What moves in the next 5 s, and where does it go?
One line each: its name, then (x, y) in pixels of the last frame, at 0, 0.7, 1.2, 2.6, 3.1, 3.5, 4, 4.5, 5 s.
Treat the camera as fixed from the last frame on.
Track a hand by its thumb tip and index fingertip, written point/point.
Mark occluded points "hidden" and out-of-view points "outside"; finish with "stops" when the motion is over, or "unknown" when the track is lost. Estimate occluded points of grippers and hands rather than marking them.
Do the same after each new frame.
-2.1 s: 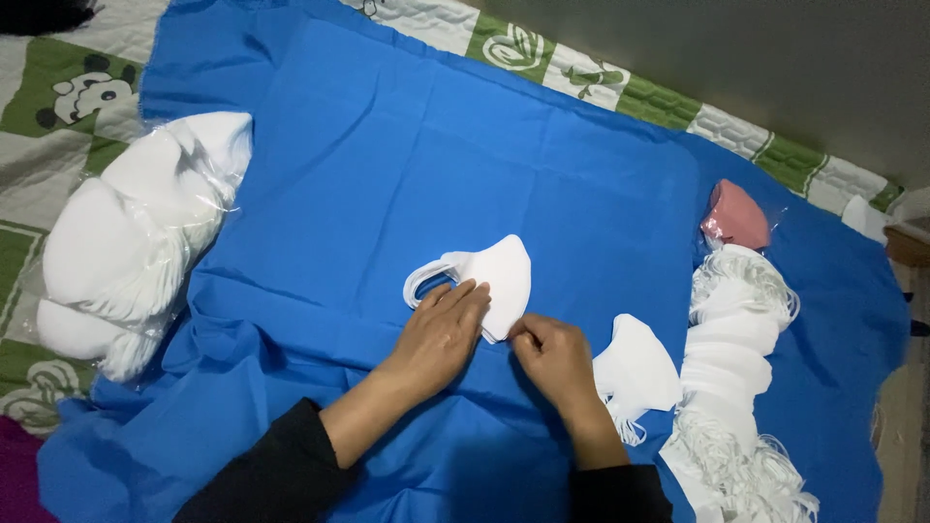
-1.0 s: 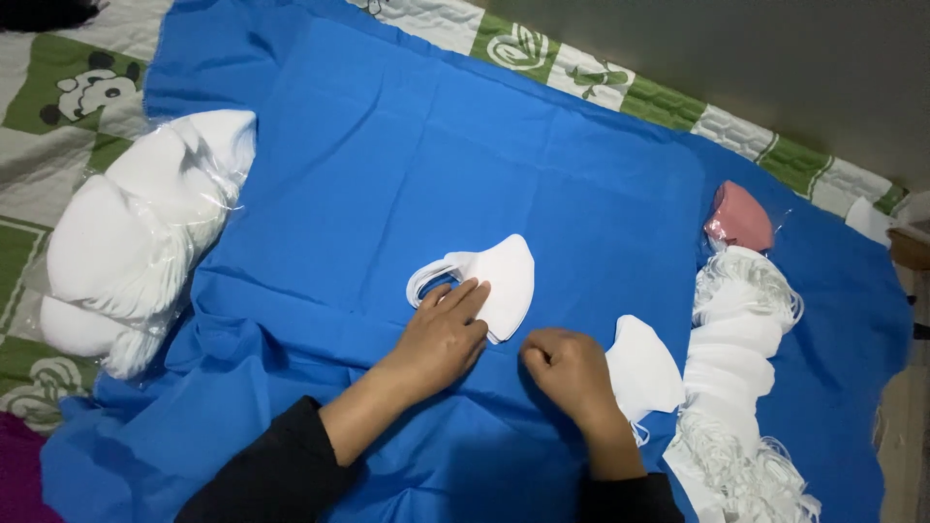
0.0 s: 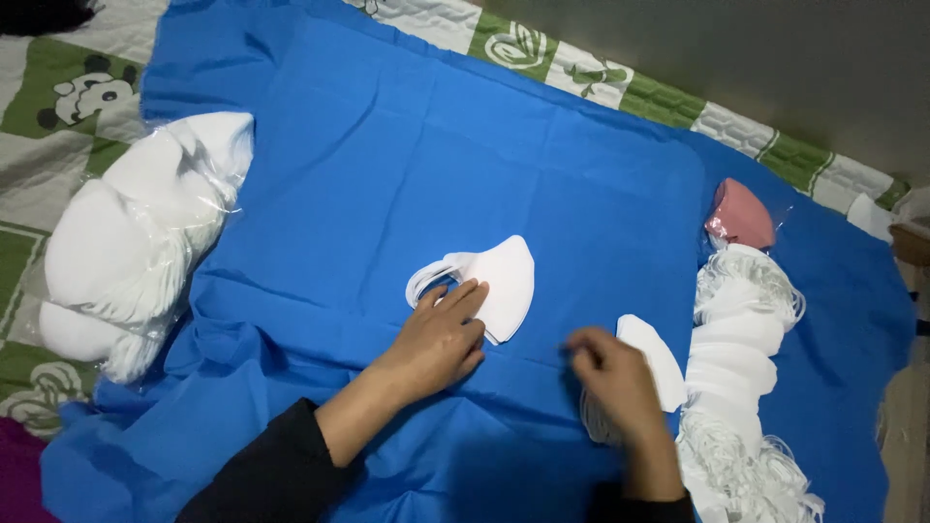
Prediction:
white face mask: (655, 360) (655, 360) (622, 367) (512, 302) (489, 285) stops
white face mask: hidden hidden hidden (638, 366) (638, 366) (638, 366) (638, 366) (638, 366) (619, 365)
left hand: (479, 356)/(472, 344) (485, 340)/(485, 328) (488, 336)/(491, 328) (439, 279)/(448, 249) (427, 272)/(436, 254) (428, 279)/(438, 256) (427, 277)/(433, 255) (484, 334)/(492, 328) (503, 363)/(508, 361)
right hand: (579, 361)/(568, 346) (655, 361)/(669, 340) (641, 366)/(663, 348) (542, 310)/(548, 284) (519, 299)/(528, 265) (517, 300)/(522, 269) (514, 302)/(516, 273) (638, 357)/(663, 330) (633, 358)/(658, 343)

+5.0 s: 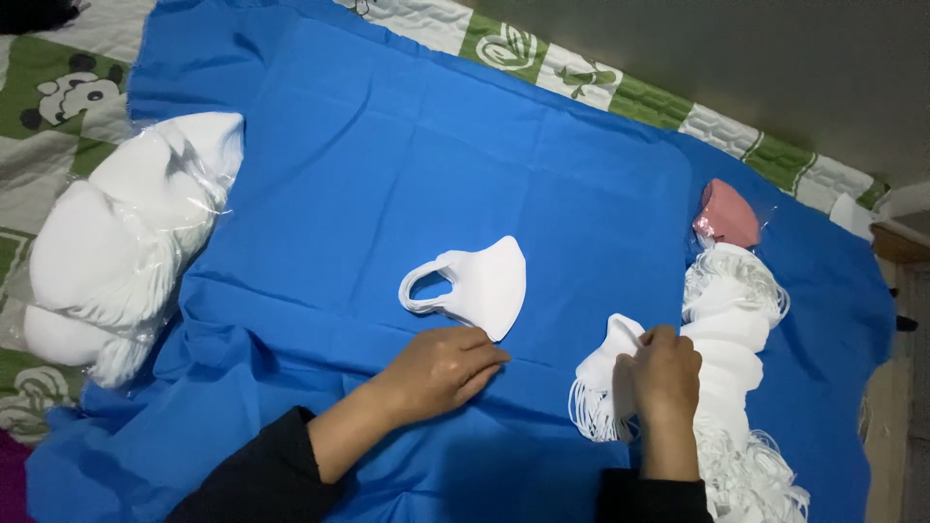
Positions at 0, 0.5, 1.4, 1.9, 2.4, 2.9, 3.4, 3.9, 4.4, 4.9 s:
white face mask: (610, 365) (601, 377) (498, 289) (489, 288) (488, 287) (492, 287) (488, 282) (488, 282) (488, 282) hidden
white face mask: hidden (639, 365) (639, 365) (639, 365) (639, 365) (639, 365) (639, 365) (611, 370) (516, 342) (505, 298)
left hand: (496, 363)/(501, 361) (504, 384)/(521, 340) (431, 273)/(435, 256) (423, 275)/(430, 261) (421, 276)/(435, 268) (428, 285)/(434, 273) (478, 345)/(480, 341) (487, 351)/(488, 348) (483, 341)/(480, 340) (430, 288)/(446, 285)
right hand: (624, 357)/(649, 342) (621, 372)/(618, 358) (527, 306)/(546, 265) (514, 304)/(522, 270) (510, 306)/(515, 276) (518, 304)/(528, 271) (622, 360)/(650, 339) (626, 357)/(656, 306) (538, 341)/(556, 288) (525, 314)/(538, 275)

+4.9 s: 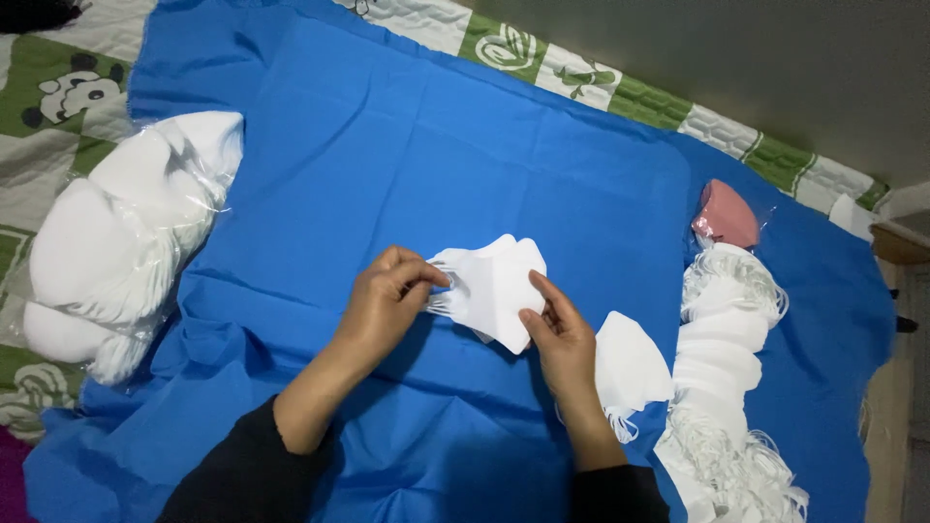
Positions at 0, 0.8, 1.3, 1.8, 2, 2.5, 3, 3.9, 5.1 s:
white face mask: (632, 363) (632, 363) (632, 363) (632, 363) (608, 361) (565, 376) (511, 298) (487, 287) (490, 282)
left hand: (430, 288)/(446, 286) (417, 282)/(436, 278) (420, 279)/(435, 276) (457, 307)/(463, 297) (487, 351)/(488, 348) (507, 385)/(521, 319) (447, 299)/(451, 268) (415, 284)/(439, 277) (467, 312)/(473, 307)
right hand: (524, 314)/(536, 276) (510, 305)/(519, 272) (506, 304)/(514, 274) (632, 355)/(652, 333) (620, 360)/(651, 340) (588, 374)/(585, 366) (549, 308)/(561, 282) (520, 296)/(526, 267) (621, 351)/(647, 330)

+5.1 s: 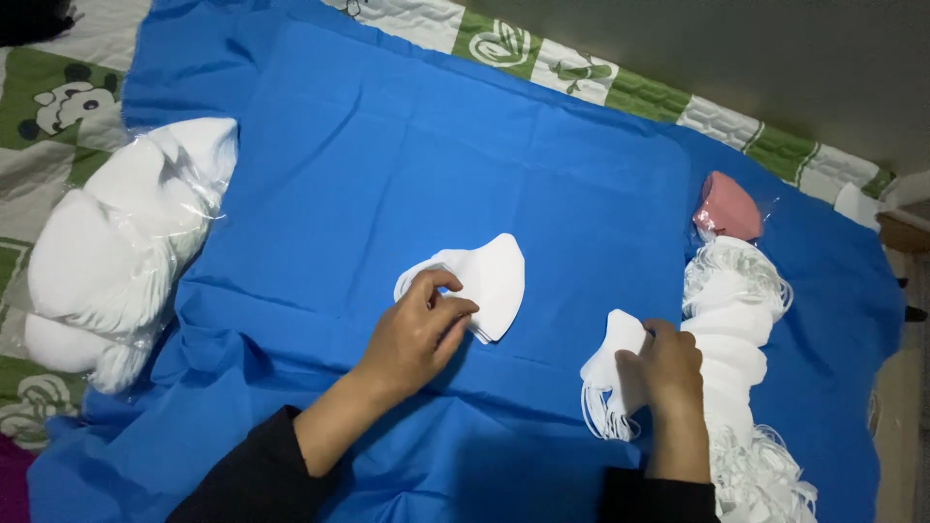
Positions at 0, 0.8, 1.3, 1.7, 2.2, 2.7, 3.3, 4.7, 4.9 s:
white face mask: (613, 362) (605, 352) (503, 369) (504, 311) (490, 289) stops
white face mask: hidden hidden (638, 363) (638, 363) (638, 363) (638, 363) (638, 363) (616, 360) (616, 357)
left hand: (465, 316)/(471, 311) (472, 326)/(479, 322) (496, 362)/(493, 354) (451, 300)/(445, 270) (419, 283)/(438, 279) (413, 285)/(433, 272) (429, 285)/(437, 278) (499, 385)/(499, 380) (498, 385)/(500, 379)
right hand: (623, 350)/(649, 328) (611, 351)/(632, 306) (524, 360)/(529, 303) (537, 325)/(566, 269) (520, 302)/(530, 268) (510, 299)/(513, 271) (521, 298)/(529, 271) (625, 356)/(647, 327) (627, 358)/(647, 324)

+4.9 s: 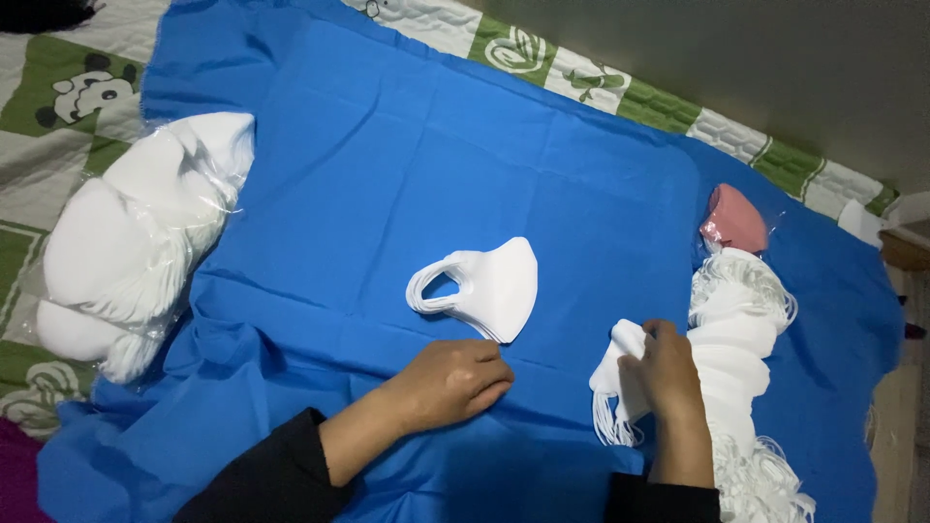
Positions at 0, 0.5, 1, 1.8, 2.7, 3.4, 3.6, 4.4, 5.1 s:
white face mask: (618, 362) (544, 363) (528, 305) (509, 292) (505, 292) (496, 289) (496, 289) (496, 289) hidden
white face mask: hidden (651, 374) (651, 374) (651, 374) (651, 374) (612, 370) (605, 379) (513, 315) (509, 285)
left hand: (502, 386)/(504, 380) (510, 379)/(514, 340) (445, 279)/(442, 254) (429, 284)/(444, 285) (431, 281)/(437, 275) (497, 402)/(501, 394) (497, 396)/(503, 389) (483, 331)/(483, 304) (435, 275)/(449, 275)
right hand: (627, 363)/(648, 330) (577, 361)/(594, 297) (556, 322)/(582, 271) (530, 302)/(529, 276) (520, 304)/(520, 278) (619, 367)/(650, 347) (623, 373)/(633, 368) (544, 342)/(564, 283) (526, 304)/(536, 271)

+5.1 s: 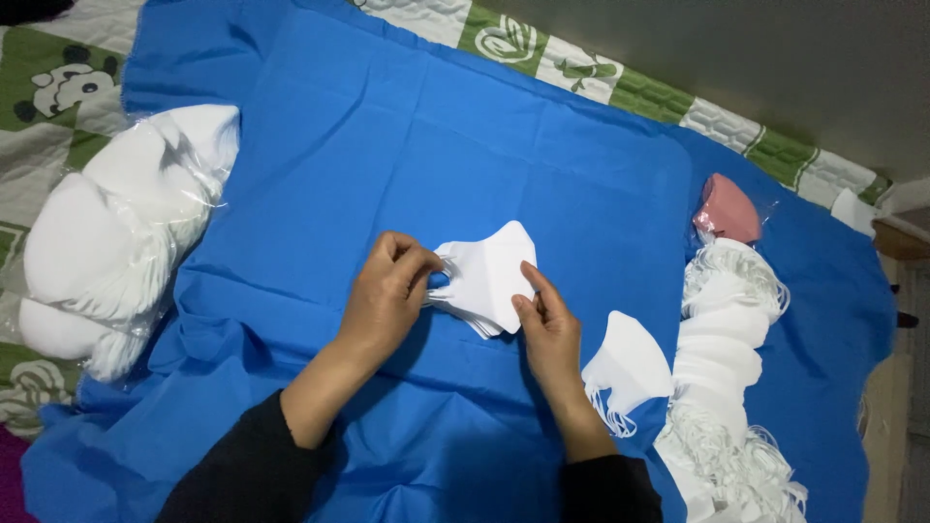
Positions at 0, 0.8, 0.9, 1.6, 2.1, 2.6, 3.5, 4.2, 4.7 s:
white face mask: (629, 362) (629, 362) (629, 362) (629, 362) (596, 348) (594, 345) (490, 336) (494, 272) (485, 272)
left hand: (424, 270)/(438, 270) (413, 272)/(433, 266) (415, 272)/(434, 269) (491, 361)/(498, 363) (491, 374)/(506, 368) (492, 373)/(505, 369) (487, 333)/(488, 328) (433, 270)/(442, 247) (417, 280)/(438, 275)
right hand: (517, 299)/(527, 265) (506, 303)/(514, 273) (506, 301)/(513, 272) (639, 351)/(648, 331) (625, 352)/(641, 333) (626, 349)/(648, 330) (535, 342)/(552, 290) (532, 282)/(526, 257) (523, 282)/(515, 262)

